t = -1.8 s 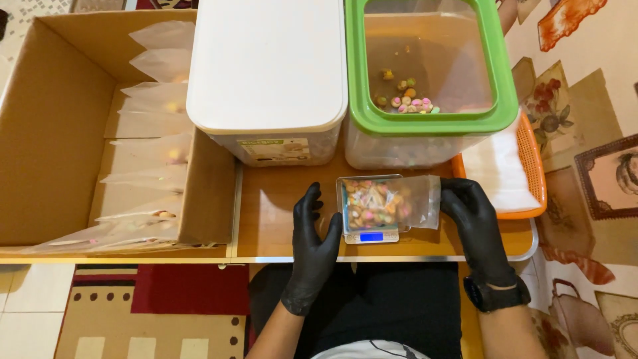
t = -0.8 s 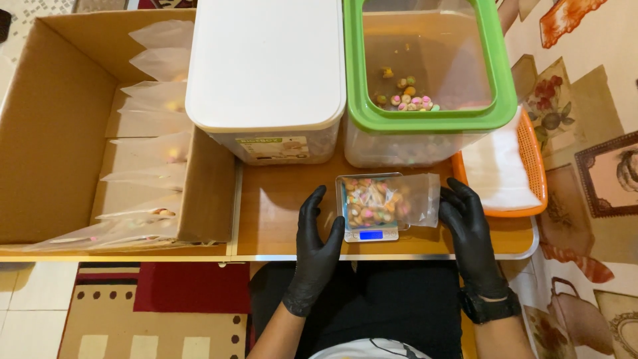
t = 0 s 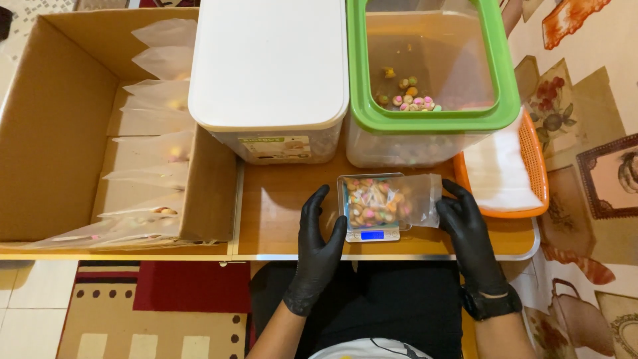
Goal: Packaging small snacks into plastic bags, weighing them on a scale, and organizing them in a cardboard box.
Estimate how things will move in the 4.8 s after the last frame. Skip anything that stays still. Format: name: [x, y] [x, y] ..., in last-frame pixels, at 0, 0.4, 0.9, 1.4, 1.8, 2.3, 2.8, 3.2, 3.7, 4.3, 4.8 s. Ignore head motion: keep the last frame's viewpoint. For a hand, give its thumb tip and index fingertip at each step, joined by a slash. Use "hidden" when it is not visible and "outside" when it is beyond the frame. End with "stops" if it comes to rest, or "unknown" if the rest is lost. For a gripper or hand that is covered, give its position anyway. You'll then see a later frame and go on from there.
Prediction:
clear plastic bag filled with snacks: [389, 200] [390, 204] [375, 216] [390, 240] [383, 259] [374, 266] [372, 261] [374, 252] [380, 250] [384, 246] [395, 239]
left hand: [343, 218]/[325, 188] [348, 223]/[331, 193] [387, 238]/[359, 192] [393, 271]/[392, 232] [360, 230]/[373, 225] [395, 237]/[393, 213] [392, 213]/[386, 217] [395, 193]/[367, 204] [392, 234]/[374, 170] [351, 243]/[320, 235] [339, 203]/[338, 207]
right hand: [441, 198]/[448, 182] [430, 197]/[432, 198] [389, 201]/[396, 202] [384, 272]/[387, 232] [382, 281]/[387, 238] [369, 281]/[367, 243] [371, 277]/[367, 244] [376, 270]/[375, 238] [380, 269]/[381, 242] [389, 266]/[387, 241] [402, 267]/[402, 236]

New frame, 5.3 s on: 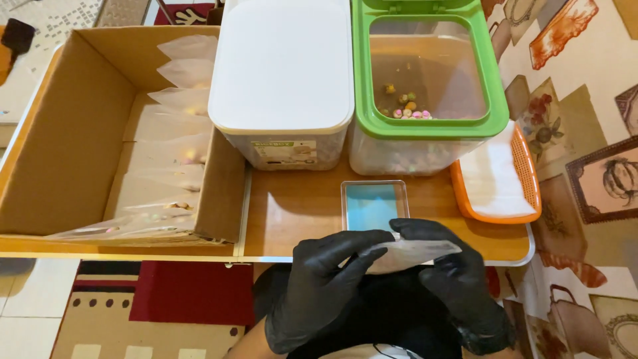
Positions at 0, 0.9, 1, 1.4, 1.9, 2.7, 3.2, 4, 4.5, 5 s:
clear plastic bag filled with snacks: [404, 255] [391, 243] [388, 240] [384, 243] [386, 240] [378, 238] [362, 244] [384, 263] [375, 264] [371, 266]
left hand: [383, 252]/[386, 236] [358, 236]/[362, 223] [358, 233]/[363, 219] [355, 234]/[359, 222] [362, 230]/[369, 217] [337, 224]/[341, 220] [339, 222]/[345, 214] [403, 238]/[397, 221] [396, 222]/[403, 217] [388, 215]/[407, 221]
right hand: [416, 269]/[406, 231] [424, 233]/[436, 218] [410, 240]/[415, 225] [425, 227]/[425, 227] [426, 226]/[416, 224] [417, 223]/[426, 220] [356, 255]/[359, 219] [378, 258]/[384, 256] [377, 263]/[385, 269] [376, 267]/[376, 267]

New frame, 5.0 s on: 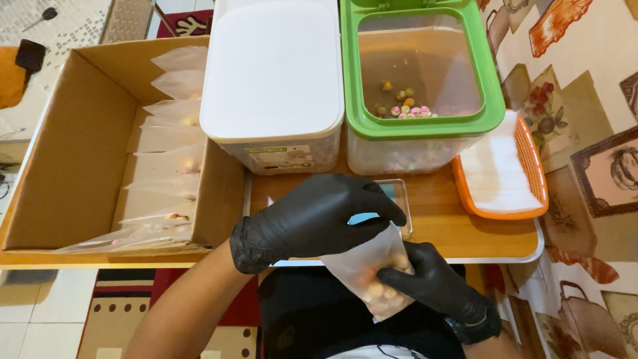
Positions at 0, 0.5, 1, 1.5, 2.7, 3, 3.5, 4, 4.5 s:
clear plastic bag filled with snacks: [371, 270] [368, 275] [367, 278] [370, 270] [385, 263] [379, 263] [383, 247] [332, 193] [346, 196]
left hand: [383, 220]/[403, 224] [383, 220]/[381, 233] [371, 226]/[386, 245] [358, 224]/[354, 226] [345, 265]/[350, 246] [337, 256]/[342, 245] [379, 286]/[378, 224] [362, 235]/[350, 209] [368, 237]/[361, 212]
right hand: [379, 270]/[379, 269] [378, 272]/[378, 276] [377, 275]/[376, 277] [379, 272]/[374, 272] [415, 249]/[411, 249] [430, 242]/[429, 242] [427, 222]/[430, 217] [379, 249]/[373, 221] [381, 259]/[374, 257]

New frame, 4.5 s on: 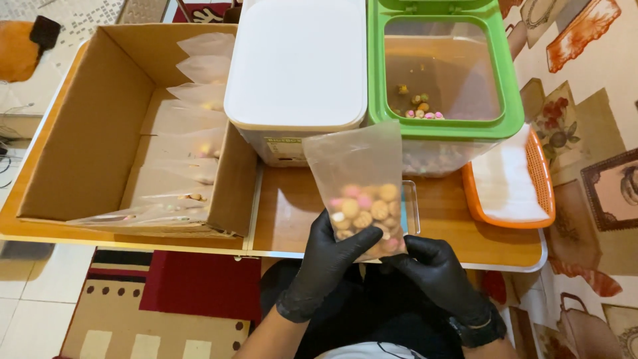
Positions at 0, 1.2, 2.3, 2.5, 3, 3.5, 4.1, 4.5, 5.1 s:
clear plastic bag filled with snacks: [359, 191] [358, 192] [369, 219] [377, 227] [326, 225] [187, 162] [35, 139] [99, 182] [128, 190]
left hand: [380, 231]/[373, 208] [389, 230]/[382, 209] [377, 258]/[373, 233] [379, 265]/[375, 238] [276, 223]/[275, 212] [46, 160]/[40, 133] outside [44, 171]/[42, 166] [79, 191]/[77, 188]
right hand: [387, 256]/[381, 254] [372, 259]/[369, 228] [434, 218]/[417, 195] [400, 212]/[398, 206] [349, 210]/[356, 201] [232, 104]/[240, 95] [22, 112]/[25, 116] [109, 158]/[116, 163] [145, 175]/[159, 176]

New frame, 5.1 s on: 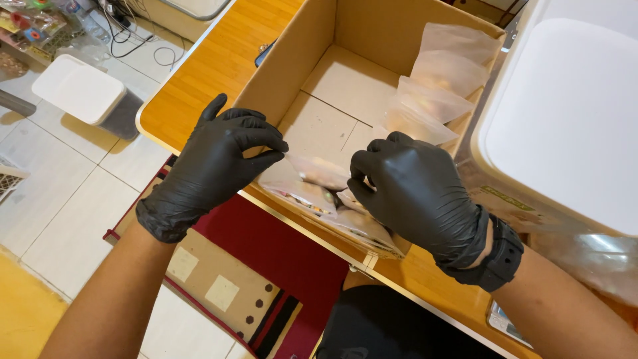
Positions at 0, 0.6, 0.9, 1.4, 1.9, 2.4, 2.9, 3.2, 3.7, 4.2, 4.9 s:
clear plastic bag filled with snacks: [319, 172] [318, 172] [339, 181] stops
left hand: [283, 156]/[282, 152] [280, 159]/[282, 156] [286, 147]/[285, 141] outside/[524, 355] outside outside outside outside outside [523, 315]/[526, 318] [502, 322]/[506, 307]
right hand: [358, 173]/[370, 180] [353, 181]/[362, 185] [385, 185]/[388, 186] [579, 341]/[571, 335] outside outside outside outside outside outside outside

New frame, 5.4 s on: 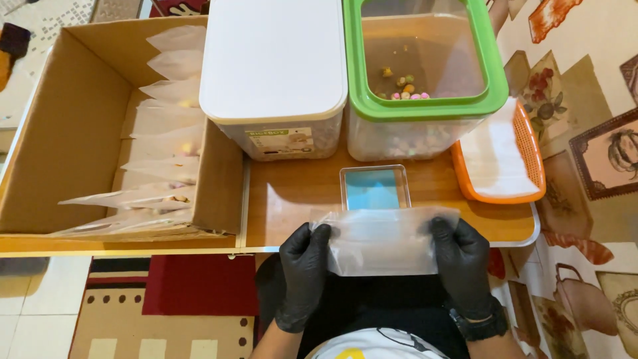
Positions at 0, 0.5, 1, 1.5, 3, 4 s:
empty clear plastic bag: [382, 241] [380, 239] [382, 239] [384, 233] [372, 244] [372, 214]
left hand: [327, 228]/[331, 244] [327, 227]/[328, 238] [321, 227]/[325, 235] [327, 223]/[327, 227] [363, 241]/[365, 228] [379, 234]/[385, 212]
right hand: [435, 224]/[427, 223] [434, 220]/[428, 211] [440, 216]/[432, 219] [444, 214]/[441, 206] [399, 252]/[380, 224] [411, 215]/[402, 208]

